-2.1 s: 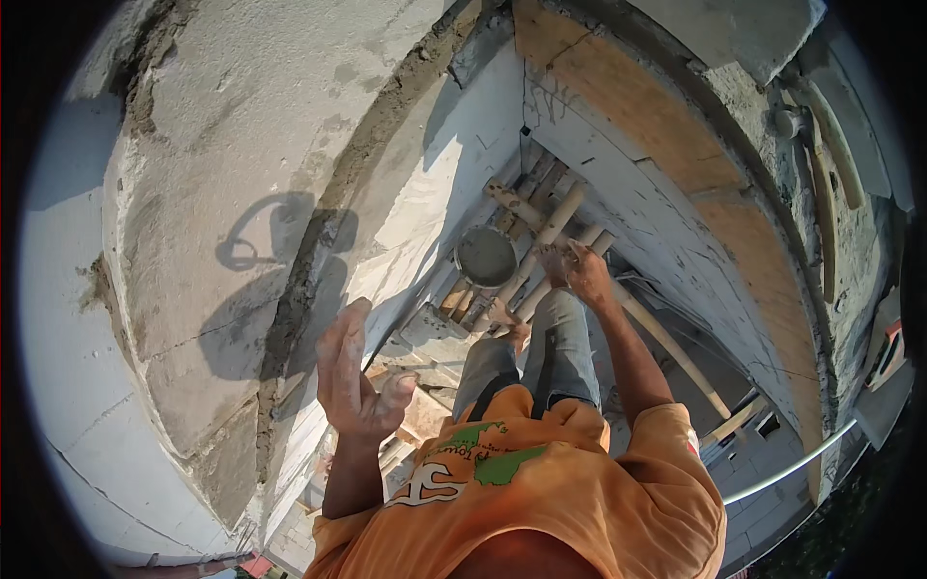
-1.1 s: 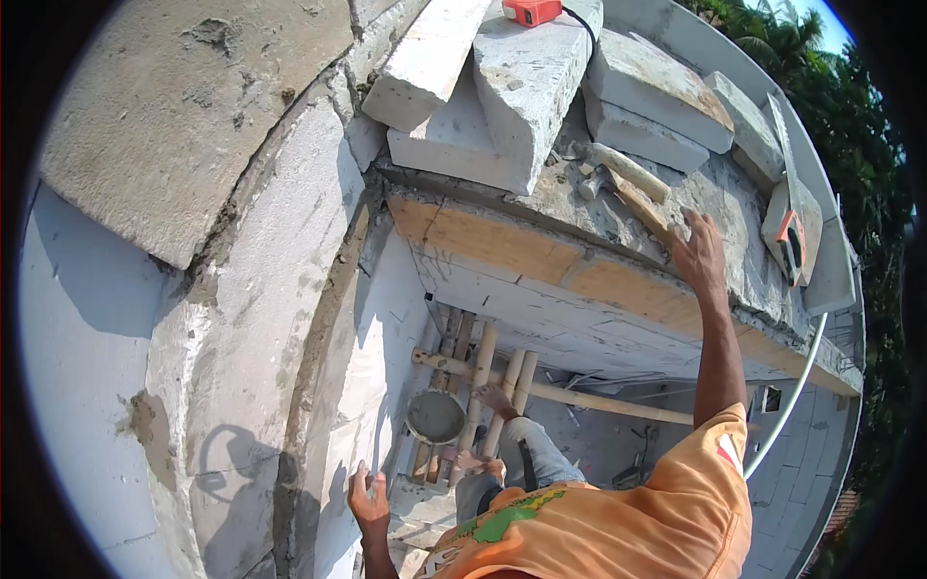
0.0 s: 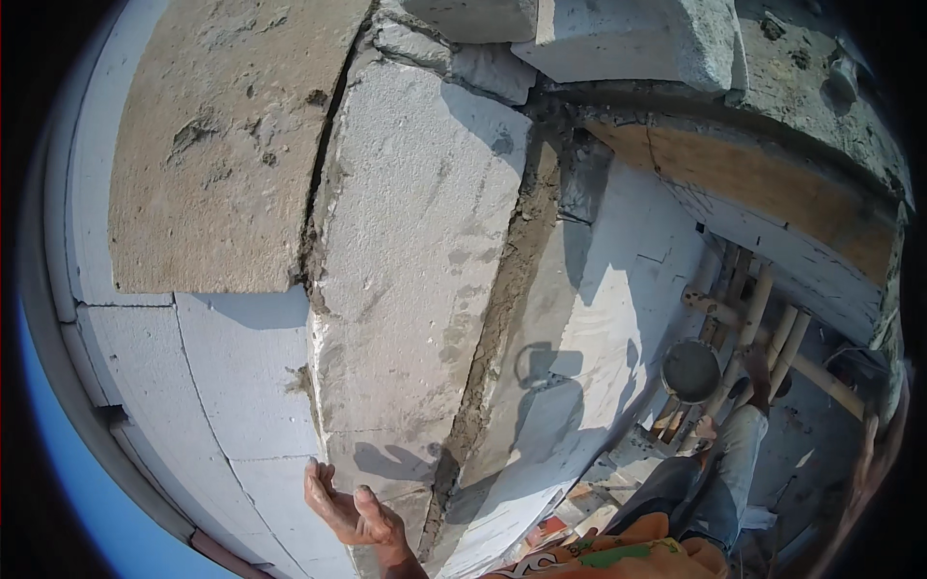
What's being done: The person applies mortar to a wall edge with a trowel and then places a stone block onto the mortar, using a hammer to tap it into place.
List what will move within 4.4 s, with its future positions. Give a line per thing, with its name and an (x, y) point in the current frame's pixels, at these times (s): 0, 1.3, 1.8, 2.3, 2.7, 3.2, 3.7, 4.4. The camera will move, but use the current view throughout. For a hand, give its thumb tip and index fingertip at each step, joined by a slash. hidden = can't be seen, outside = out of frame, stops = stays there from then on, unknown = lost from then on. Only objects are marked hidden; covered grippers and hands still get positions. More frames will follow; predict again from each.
pointed trowel with wooden handle: hidden (705, 372) (690, 386) (688, 391) (686, 398) (587, 324) (453, 134) (422, 182)

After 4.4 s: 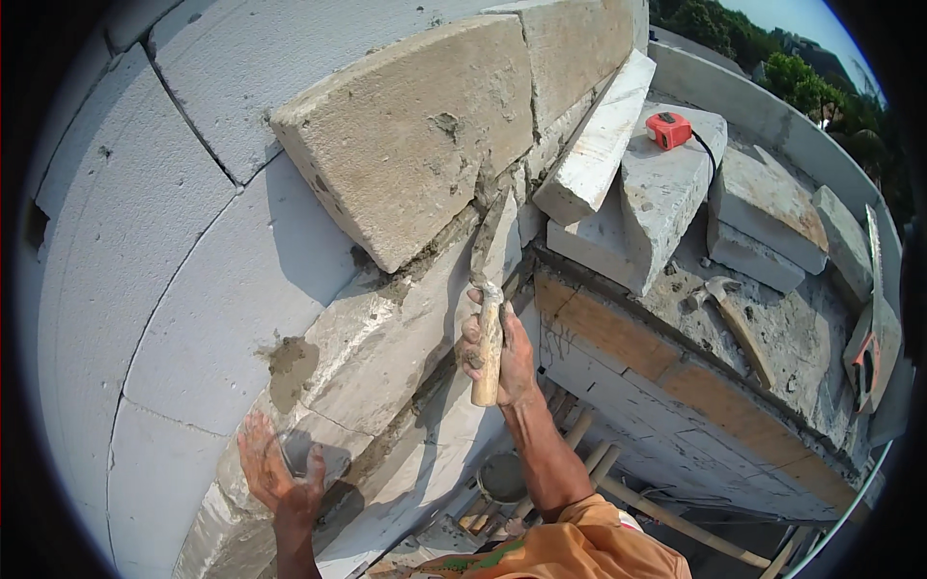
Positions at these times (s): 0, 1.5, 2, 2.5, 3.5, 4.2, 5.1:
pointed trowel with wooden handle: (492, 268) (475, 304) (460, 343) outside outside outside outside
left hand: (304, 456)/(269, 426) (365, 182)/(316, 200) (354, 188)/(323, 208) (372, 182)/(341, 210) (372, 192)/(332, 213) (370, 186)/(331, 208) (363, 192)/(326, 212)
right hand: (509, 313)/(469, 299) (501, 354)/(475, 358) (484, 401)/(475, 386) (556, 34)/(565, 26) outside (503, 11)/(500, 1) (499, 13)/outside

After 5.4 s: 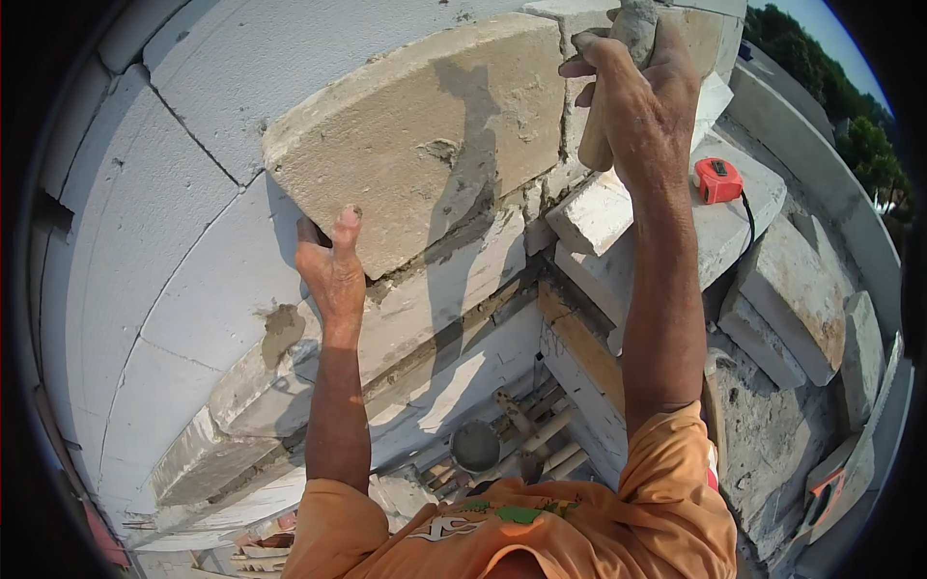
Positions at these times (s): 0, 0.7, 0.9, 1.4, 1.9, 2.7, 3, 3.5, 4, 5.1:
pointed trowel with wooden handle: (632, 32) (464, 273) (500, 236) (506, 282) (478, 305) (513, 269) (506, 260) (516, 298) (580, 29) (533, 67)
left hand: (353, 209)/(333, 200) (325, 217)/(323, 213) (318, 221)/(320, 231) (317, 219)/(318, 237) (317, 218)/(316, 238) (338, 220)/(314, 202) (356, 218)/(321, 201) (340, 236)/(304, 211) (337, 167)/(269, 127) unknown
right hand: (574, 57)/(586, 47) (479, 322)/(504, 317) (516, 280)/(537, 280) (503, 325)/(515, 331) (478, 349)/(490, 355) (506, 304)/(497, 319) (502, 293)/(491, 312) (505, 362)/(514, 353) (547, 134)/(585, 98) (599, 93)/(563, 120)

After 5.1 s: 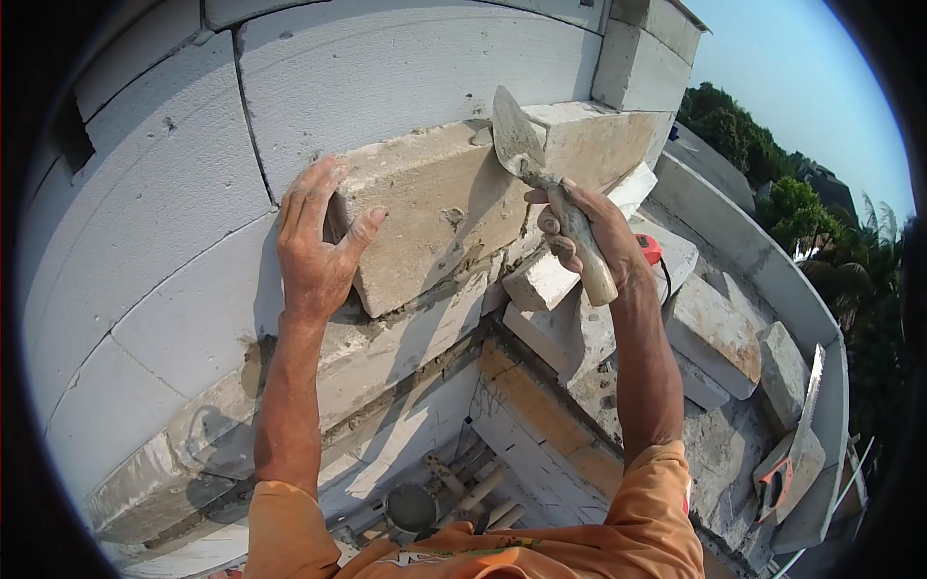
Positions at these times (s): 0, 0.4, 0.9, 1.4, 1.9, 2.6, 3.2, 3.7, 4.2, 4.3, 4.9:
pointed trowel with wooden handle: (529, 162) (599, 214) (587, 144) (549, 151) (549, 177) (536, 306) (527, 293) (519, 277) (507, 256) (544, 295) (466, 351)
right hand: (572, 186)/(542, 202) (601, 274)/(611, 279) (638, 197)/(631, 162) (605, 208)/(596, 170) (566, 274)/(577, 238) (538, 375)/(554, 363) (545, 346)/(554, 341) (495, 278)/(498, 270) (541, 331)/(553, 324) (526, 351)/(542, 360) (431, 396)/(447, 388)

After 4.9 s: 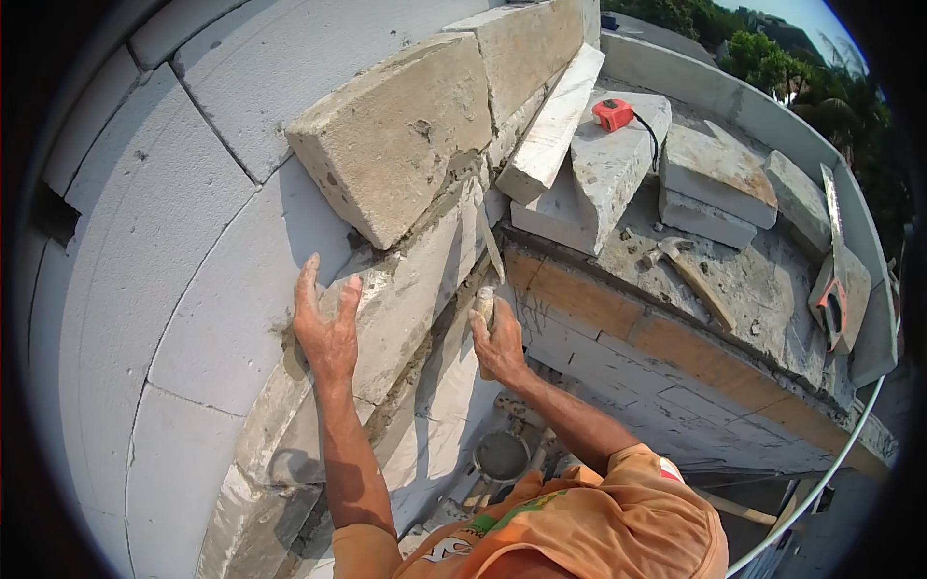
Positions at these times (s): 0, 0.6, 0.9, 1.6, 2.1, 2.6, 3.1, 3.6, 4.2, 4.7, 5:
pointed trowel with wooden handle: (490, 261) (581, 26) (518, 9) (494, 11) (495, 11) (496, 15) (504, 7) (513, 35) (516, 34) (507, 247) (478, 229)
left hand: (353, 282)/(314, 260) (351, 153)/(269, 151) (353, 121)/(300, 117) (333, 126)/(312, 120) (330, 128)/(312, 121) (322, 133)/(311, 124) (340, 121)/(318, 118) (330, 126)/(291, 126) (340, 135)/(293, 129) (366, 164)/(297, 159) (357, 167)/(292, 165)
right hand: (473, 317)/(486, 305) (531, 66)/(544, 68) (485, 44)/(498, 41) (463, 29)/(480, 25) (465, 31)/(473, 30) (468, 31)/(481, 25) (478, 27)/(484, 29) (480, 74)/(493, 74) (491, 78)/(506, 74) (506, 297)/(508, 287) (483, 267)/(472, 269)

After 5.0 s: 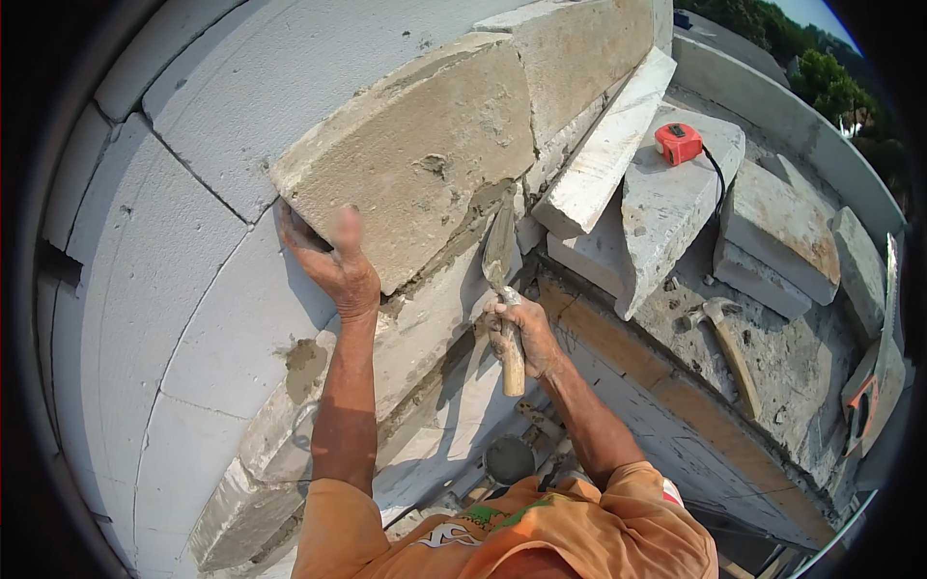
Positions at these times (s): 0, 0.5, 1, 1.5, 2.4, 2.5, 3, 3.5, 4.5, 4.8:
pointed trowel with wooden handle: (500, 268) (473, 292) (439, 329) (448, 295) (452, 323) (458, 332) (494, 289) (521, 262) (534, 285) (549, 299)
left hand: (351, 211)/(288, 197) (347, 212)/(285, 201) (347, 214)/(292, 202) (317, 231)/(286, 201) (323, 340)/(295, 310) (319, 346)/(291, 317) (312, 372)/(282, 349) (315, 398)/(289, 374) (298, 424)/(272, 400) (316, 441)/(288, 417)
right hand: (498, 313)/(489, 310) (462, 357)/(465, 356) (444, 385)/(444, 373) (471, 344)/(478, 318) (466, 365)/(469, 363) (472, 371)/(474, 367) (496, 340)/(492, 340) (536, 295)/(527, 301) (527, 337)/(535, 335) (539, 347)/(555, 343)

